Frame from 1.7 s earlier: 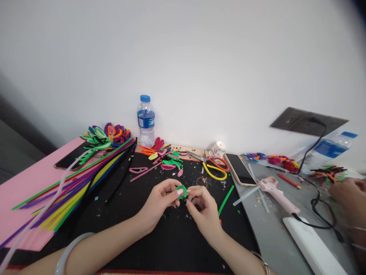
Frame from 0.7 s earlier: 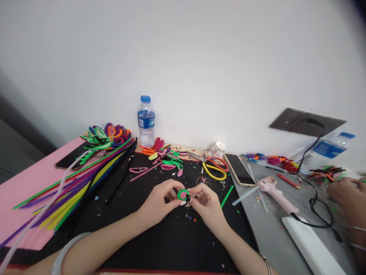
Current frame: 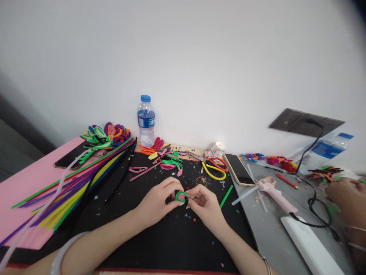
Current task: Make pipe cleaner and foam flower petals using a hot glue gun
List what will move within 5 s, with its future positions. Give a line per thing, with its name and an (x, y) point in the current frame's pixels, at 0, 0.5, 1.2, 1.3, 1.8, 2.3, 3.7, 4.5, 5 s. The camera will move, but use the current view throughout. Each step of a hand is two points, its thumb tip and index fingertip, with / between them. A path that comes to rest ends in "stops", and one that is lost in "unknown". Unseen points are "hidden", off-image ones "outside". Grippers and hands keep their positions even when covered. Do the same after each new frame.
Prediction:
right hand: (187, 200)/(190, 197) (187, 200)/(186, 194) (187, 199)/(188, 195) (187, 199)/(188, 195) (189, 197)/(189, 194) (190, 195)/(189, 195) (185, 200)/(185, 209) stops

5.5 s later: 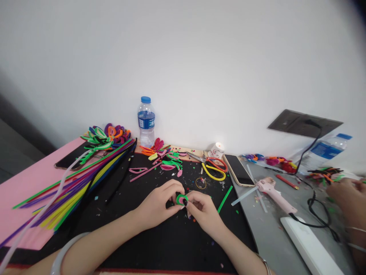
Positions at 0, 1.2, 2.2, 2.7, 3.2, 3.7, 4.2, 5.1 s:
left hand: (181, 204)/(184, 199) (180, 203)/(186, 199) (180, 203)/(186, 197) (181, 204)/(186, 194) (184, 196)/(184, 192) (185, 194)/(184, 187) (186, 198)/(185, 190) (186, 200)/(185, 191)
right hand: (184, 200)/(184, 210) (185, 201)/(186, 211) (186, 201)/(186, 211) (187, 200)/(188, 210) (188, 199)/(188, 210) (196, 195)/(191, 196) (196, 196)/(186, 194) (194, 200)/(186, 198)

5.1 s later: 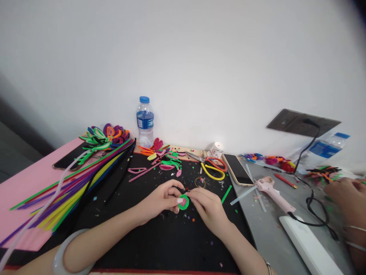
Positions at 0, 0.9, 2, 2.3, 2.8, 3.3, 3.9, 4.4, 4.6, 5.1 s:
green and pink pipe cleaner petal: (183, 202) (183, 202) (181, 193) (182, 193) (179, 187) (177, 185) (176, 187) (176, 186) (176, 186) (178, 189)
scissors with red and yellow handles: (208, 165) (208, 165) (207, 164) (206, 164) (211, 172) (201, 187) (200, 187) (201, 189) (202, 189) (205, 180)
left hand: (184, 200)/(184, 190) (183, 201)/(183, 190) (181, 191)/(180, 188) (183, 191)/(179, 186) (179, 185)/(176, 182) (174, 183)/(172, 178) (175, 184)/(172, 180) (174, 184)/(172, 181) (175, 184)/(172, 181) (177, 186)/(175, 182)
right hand: (193, 200)/(185, 197) (193, 200)/(186, 199) (217, 170)/(214, 163) (216, 173)/(213, 167) (210, 176)/(216, 178) (199, 193)/(202, 186) (197, 194)/(201, 187) (201, 192)/(204, 191) (205, 190)/(204, 191) (206, 182)/(210, 183)

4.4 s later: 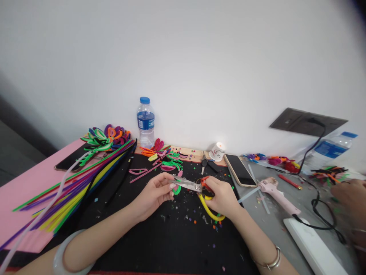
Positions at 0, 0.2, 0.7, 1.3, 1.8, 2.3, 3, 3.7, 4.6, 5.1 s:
green and pink pipe cleaner petal: (177, 188) (177, 188) (179, 191) (181, 192) (181, 192) (180, 190) (183, 194) (183, 198) (183, 199) (181, 194)
scissors with red and yellow handles: (203, 191) (203, 191) (207, 181) (204, 184) (203, 184) (206, 184) stops
left hand: (175, 186)/(173, 182) (176, 186)/(174, 183) (178, 188)/(176, 183) (179, 193)/(179, 189) (178, 192)/(179, 192) (178, 191)/(177, 188) (180, 194)/(181, 193) (181, 198)/(182, 197) (182, 198)/(184, 201) (180, 194)/(180, 195)
right hand: (203, 194)/(206, 192) (207, 191)/(206, 193) (208, 183)/(212, 184) (206, 188)/(203, 179) (204, 182)/(203, 191) (200, 185)/(194, 188) (191, 199)/(192, 197) (190, 198)/(189, 203) (191, 197)/(191, 204) (215, 176)/(212, 175)

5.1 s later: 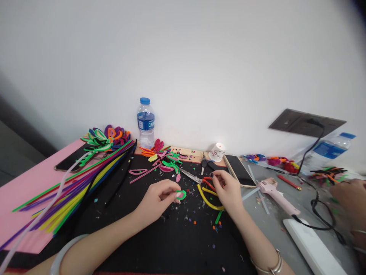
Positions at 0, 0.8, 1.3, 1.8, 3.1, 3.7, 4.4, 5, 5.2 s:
pink hot glue gun: (275, 194) (270, 187) (271, 187) (268, 170) (215, 193) stops
right hand: (215, 177)/(212, 176) (262, 186)/(276, 184) (268, 193)/(273, 194) (250, 176)/(248, 175) (209, 202)/(211, 200) (211, 202)/(209, 195) (210, 203)/(211, 200) stops

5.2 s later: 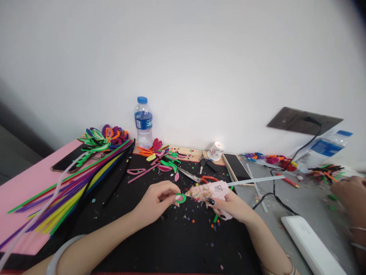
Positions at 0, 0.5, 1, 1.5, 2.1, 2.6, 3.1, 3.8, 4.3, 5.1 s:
green and pink pipe cleaner petal: (180, 198) (180, 196) (178, 193) (178, 190) stops
left hand: (180, 196)/(180, 199) (179, 195)/(178, 195) (177, 191)/(176, 190) (178, 188)/(175, 186) stops
right hand: (209, 201)/(210, 199) (209, 201)/(210, 199) (209, 201)/(209, 198) (206, 200)/(204, 197) stops

